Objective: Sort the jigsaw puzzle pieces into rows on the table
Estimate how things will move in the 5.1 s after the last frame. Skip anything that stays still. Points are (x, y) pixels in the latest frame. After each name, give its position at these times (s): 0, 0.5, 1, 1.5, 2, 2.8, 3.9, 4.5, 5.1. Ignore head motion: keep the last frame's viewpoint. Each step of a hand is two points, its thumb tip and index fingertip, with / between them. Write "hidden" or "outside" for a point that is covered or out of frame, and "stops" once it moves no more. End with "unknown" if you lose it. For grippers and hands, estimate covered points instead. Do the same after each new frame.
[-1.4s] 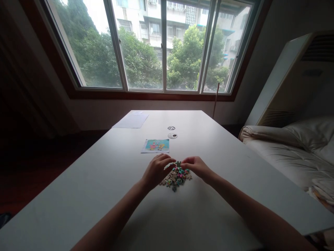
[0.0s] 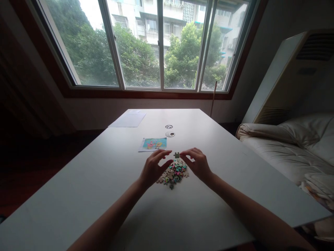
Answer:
pale jigsaw piece: (177, 155) (176, 158) (176, 158) (176, 159) (182, 150) (171, 137) (166, 137) (169, 138) (169, 138)
left hand: (172, 161)/(173, 153) (174, 162)/(174, 156) (173, 163)/(174, 157) (173, 164)/(175, 157) (166, 159)/(168, 158) (164, 160)/(165, 162) (154, 156)/(153, 151) (155, 156)/(154, 150) (160, 157)/(161, 158)
right hand: (182, 157)/(180, 156) (181, 159)/(179, 159) (181, 160)/(179, 155) (180, 164)/(176, 155) (185, 155)/(184, 147) (174, 139)/(174, 138) (170, 138)/(170, 138) (175, 139)/(174, 138) (180, 166)/(178, 161)

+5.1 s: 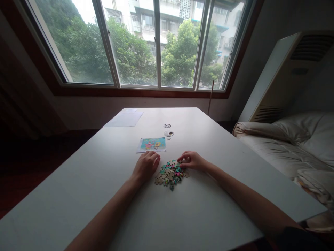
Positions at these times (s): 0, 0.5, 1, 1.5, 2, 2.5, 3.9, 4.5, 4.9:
pale green jigsaw piece: hidden (183, 163) (175, 160) (173, 159) (174, 158) (184, 146) (174, 159) (183, 148) (181, 146)
left hand: (159, 158)/(161, 159) (164, 160)/(165, 163) (173, 163)/(173, 164) (171, 160)/(171, 162) (171, 160)/(172, 162) (168, 159)/(168, 160) (171, 163)/(173, 157) (168, 160)/(168, 159) (167, 160)/(167, 163)
right hand: (180, 167)/(178, 162) (181, 165)/(182, 163) (178, 160)/(178, 161) (179, 160)/(178, 159) (179, 159)/(178, 159) (190, 148)/(188, 147) (178, 163)/(176, 156) (186, 152)/(185, 147) (184, 148)/(183, 143)

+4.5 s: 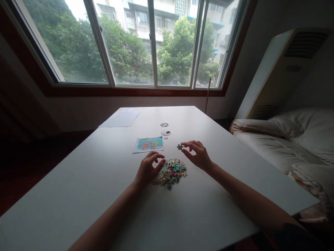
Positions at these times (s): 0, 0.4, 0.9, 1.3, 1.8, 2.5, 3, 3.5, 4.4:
pale green jigsaw piece: (180, 147) (177, 145) (172, 138) stops
teal jigsaw piece: hidden hidden hidden hidden hidden hidden (183, 163) (173, 162) (171, 161)
left hand: (164, 160)/(165, 159) (164, 160)/(164, 163) (162, 159)/(162, 163) (161, 159)/(161, 163) (161, 159)/(161, 163) (162, 159)/(162, 164) (162, 159)/(162, 164) (171, 164)/(172, 162) (168, 165)/(169, 161)
right hand: (183, 151)/(181, 146) (181, 148)/(180, 143) (173, 138)/(173, 137) (171, 138)/(171, 137) (171, 138)/(170, 135) (183, 165)/(179, 160) (184, 162)/(184, 161) (177, 162)/(177, 162) (176, 162)/(175, 161)

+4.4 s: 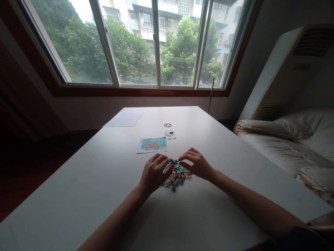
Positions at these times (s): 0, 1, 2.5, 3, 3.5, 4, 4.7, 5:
teal jigsaw piece: (175, 162) (188, 143) (180, 138) stops
left hand: (173, 166)/(173, 162) (164, 161)/(166, 164) (163, 160)/(164, 164) (163, 160)/(164, 164) (163, 160)/(164, 164) (163, 160)/(164, 163) (169, 165)/(173, 162) (169, 165)/(173, 163)
right hand: (181, 164)/(180, 162) (194, 145)/(193, 144) (183, 137)/(183, 137) (181, 137)/(182, 137) (181, 137)/(180, 136) (181, 136)/(180, 135) (182, 166)/(179, 162) (184, 166)/(182, 163)

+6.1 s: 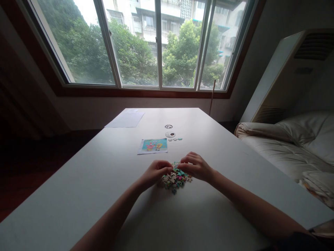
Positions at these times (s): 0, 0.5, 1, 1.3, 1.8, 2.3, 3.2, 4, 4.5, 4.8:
blue-green jigsaw piece: (174, 168) (173, 159) (174, 160) (175, 161) (175, 159) (189, 145) (187, 147) (186, 141) (184, 139) (184, 139)
left hand: (174, 169)/(174, 173) (173, 163)/(172, 166) (174, 164)/(173, 167) (174, 165)/(173, 168) (174, 164)/(174, 167) (167, 162)/(166, 165) stops
right hand: (181, 170)/(178, 169) (180, 164)/(177, 156) (178, 167)/(176, 159) (178, 166)/(176, 159) (179, 165)/(177, 158) (191, 150)/(190, 144) (190, 152)/(188, 146) (188, 144)/(187, 141) (185, 140)/(185, 138) (185, 140)/(185, 138)

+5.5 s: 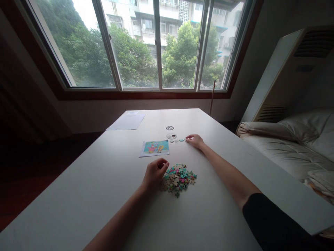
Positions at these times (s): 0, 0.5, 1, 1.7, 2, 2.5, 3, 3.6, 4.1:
green jigsaw piece: hidden hidden hidden (181, 168) (180, 168) (179, 164) (179, 164) (188, 151) (188, 152)
left hand: (168, 164)/(168, 167) (168, 164)/(168, 167) (168, 165)/(168, 168) (180, 172)/(180, 175) (181, 175)/(181, 178) (178, 167)/(178, 170) (179, 168)/(178, 172) (171, 165)/(171, 168) (171, 165)/(171, 169)
right hand: (187, 140)/(186, 139) (191, 147)/(189, 147) (194, 177)/(190, 173) (185, 170)/(183, 168) (185, 171)/(182, 168) (185, 165)/(183, 159) (182, 170)/(182, 163) (191, 157)/(191, 151) (191, 158)/(191, 152)

